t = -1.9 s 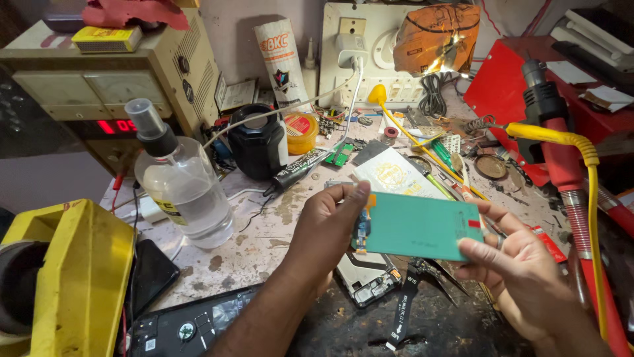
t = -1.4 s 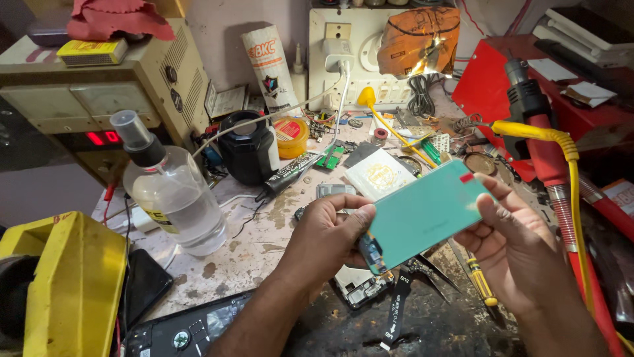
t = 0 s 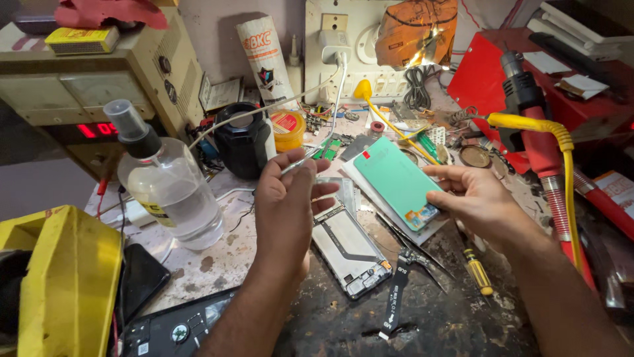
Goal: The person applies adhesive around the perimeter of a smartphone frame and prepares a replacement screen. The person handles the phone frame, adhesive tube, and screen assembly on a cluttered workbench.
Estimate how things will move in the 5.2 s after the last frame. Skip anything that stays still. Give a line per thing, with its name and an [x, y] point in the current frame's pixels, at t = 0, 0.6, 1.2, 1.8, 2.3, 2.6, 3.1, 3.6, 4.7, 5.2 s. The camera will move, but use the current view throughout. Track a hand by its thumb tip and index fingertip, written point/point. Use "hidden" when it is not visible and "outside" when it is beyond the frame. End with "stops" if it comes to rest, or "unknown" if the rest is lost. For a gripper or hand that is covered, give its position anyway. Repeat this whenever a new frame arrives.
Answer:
smartphone frame: [349, 250] [349, 250] [349, 250] [350, 247] [371, 218] [379, 222] [392, 192] [380, 179] [369, 218] [360, 215]
black flex ribbon cable: [395, 296] [395, 296] [406, 294] [409, 298] [414, 302] [414, 302] [377, 279] hidden [432, 253] [420, 261]
left hand: [308, 164]/[304, 154] [319, 171]/[321, 163] [301, 160]/[301, 148] [324, 170]/[322, 164] [347, 187]/[332, 167] [340, 187]/[333, 168] [330, 169]/[323, 156] [327, 172]/[321, 157] [325, 212]/[332, 195] [313, 221]/[317, 203]
right hand: [429, 195]/[420, 174] [417, 265]/[422, 245] [420, 260]/[428, 240] [353, 289]/[371, 256] [417, 240]/[412, 239] [467, 219]/[423, 226] [362, 291]/[362, 232] [410, 208]/[418, 200] [425, 270]/[429, 260] [417, 271]/[422, 246]

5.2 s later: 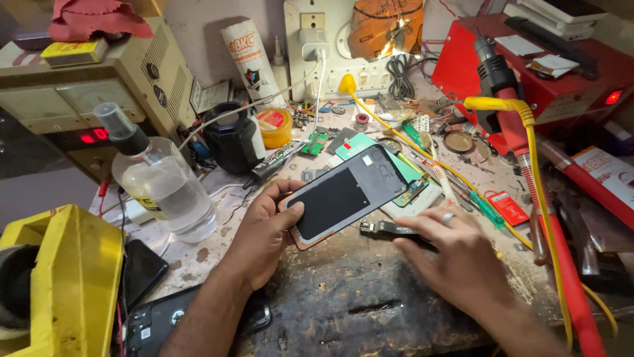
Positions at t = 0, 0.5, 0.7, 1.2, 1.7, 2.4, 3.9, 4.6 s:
smartphone frame: [344, 196] [340, 195] [356, 215] [352, 221] [353, 230] [355, 236] stops
black flex ribbon cable: [394, 229] [415, 246] [428, 235] [434, 247] [438, 263] [445, 268] [442, 262] [442, 262]
left hand: [302, 205]/[305, 188] [300, 202]/[302, 188] [317, 218]/[321, 201] [322, 222]/[325, 206] [322, 238]/[324, 214] [347, 254]/[322, 214] [289, 197]/[284, 179] [295, 199]/[290, 183]
right hand: [398, 243]/[402, 221] [407, 256]/[417, 232] [414, 242]/[428, 222] [420, 247]/[433, 238] [419, 263]/[431, 253] [432, 270]/[448, 263] outside outside

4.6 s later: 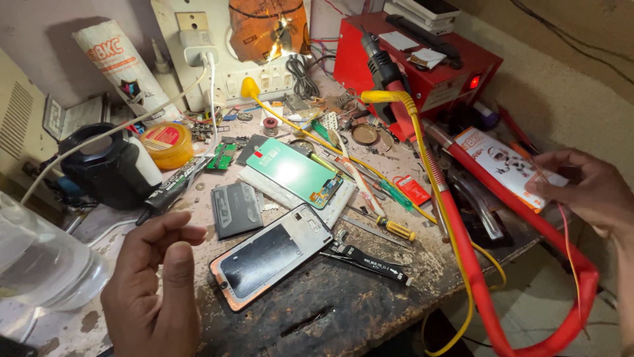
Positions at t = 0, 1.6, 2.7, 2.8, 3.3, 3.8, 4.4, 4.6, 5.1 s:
adhesive tube: [176, 185] [177, 184] [407, 311] [405, 314] [404, 293] [411, 295] [410, 284] [410, 284] [378, 273]
small black tube cap: hidden hidden hidden hidden [333, 319] [309, 293] [226, 258] [203, 249] [154, 228]
left hand: [186, 241]/[180, 219] [148, 232]/[137, 220] [331, 352]/[317, 338] [327, 335]/[312, 340] [344, 336]/[325, 319] [298, 280]/[281, 319] [222, 194]/[209, 190] [215, 193]/[205, 182] [246, 329]/[177, 242]
right hand: [526, 190]/[532, 163] [483, 179]/[473, 182] [395, 324]/[369, 292] [385, 329]/[367, 293] [387, 306]/[368, 281] [394, 305]/[382, 271] [394, 283]/[380, 259] [390, 289]/[383, 258] [342, 278]/[336, 249]

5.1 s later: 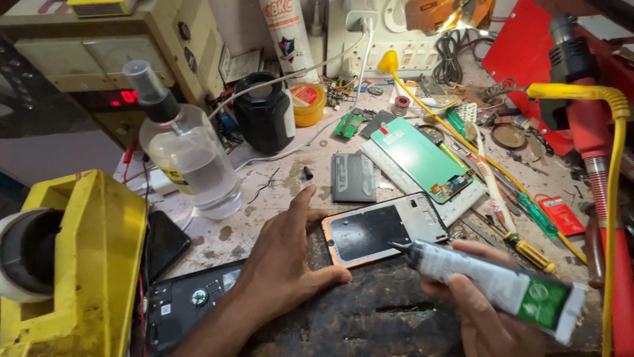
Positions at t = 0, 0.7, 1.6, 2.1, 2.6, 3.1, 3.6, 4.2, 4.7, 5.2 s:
adhesive tube: [493, 288] [459, 244] [447, 225] [403, 191] [386, 195] [398, 190] [397, 196] [407, 208] [414, 184] [404, 197]
left hand: [349, 283]/[308, 186] [420, 229]/[387, 154] [374, 326]/[302, 180] [331, 264]/[294, 168] [330, 260]/[288, 165] [325, 233]/[296, 169] [307, 208]/[300, 213] [299, 206]/[298, 227] [312, 204]/[308, 195] [289, 186]/[292, 208]
right hand: [457, 276]/[456, 245] [427, 243]/[432, 217] [427, 223]/[416, 203] [378, 197]/[378, 180] [359, 201]/[364, 183] [385, 188]/[377, 179] [391, 197]/[375, 180] [407, 216]/[389, 185] [424, 177]/[395, 167] [396, 200]/[381, 176]

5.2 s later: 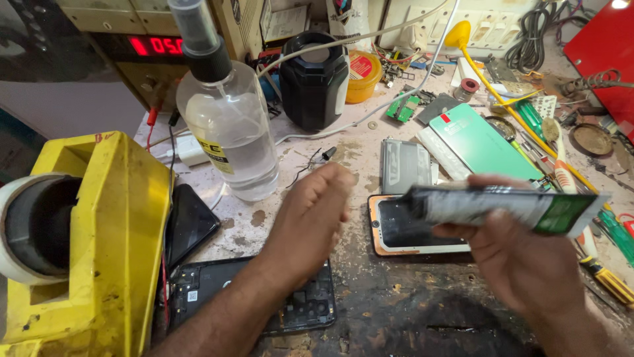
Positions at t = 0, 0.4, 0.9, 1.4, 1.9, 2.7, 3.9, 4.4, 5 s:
adhesive tube: [501, 209] [473, 204] [460, 207] stops
left hand: [353, 178]/[352, 205] [361, 200]/[342, 188] [386, 269]/[351, 172] [384, 271]/[348, 164] [384, 272]/[336, 154] [382, 269]/[332, 151] [383, 271]/[333, 152] [378, 266]/[331, 150] [376, 264]/[331, 149]
right hand: [492, 212]/[468, 178] [444, 205]/[443, 181] [433, 206]/[435, 184] [433, 206]/[434, 184] [431, 206]/[433, 185] [429, 211]/[430, 189] [433, 210]/[435, 188] [432, 209]/[435, 186] [433, 212]/[432, 192]

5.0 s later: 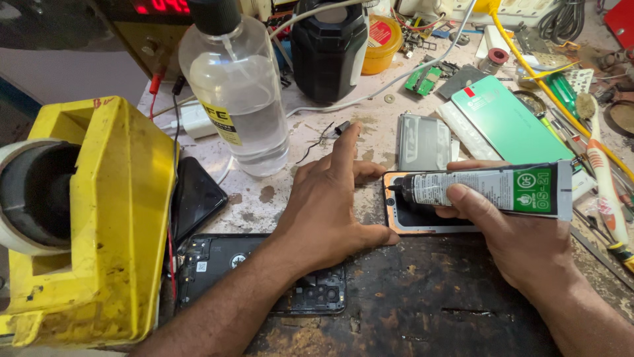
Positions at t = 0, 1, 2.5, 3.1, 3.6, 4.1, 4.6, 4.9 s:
right hand: [456, 191]/[456, 169] [458, 194]/[456, 174] [460, 203]/[457, 182] [460, 207]/[457, 188] [461, 201]/[459, 180] [458, 197]/[456, 179] [459, 193]/[456, 174] [458, 191]/[457, 173]

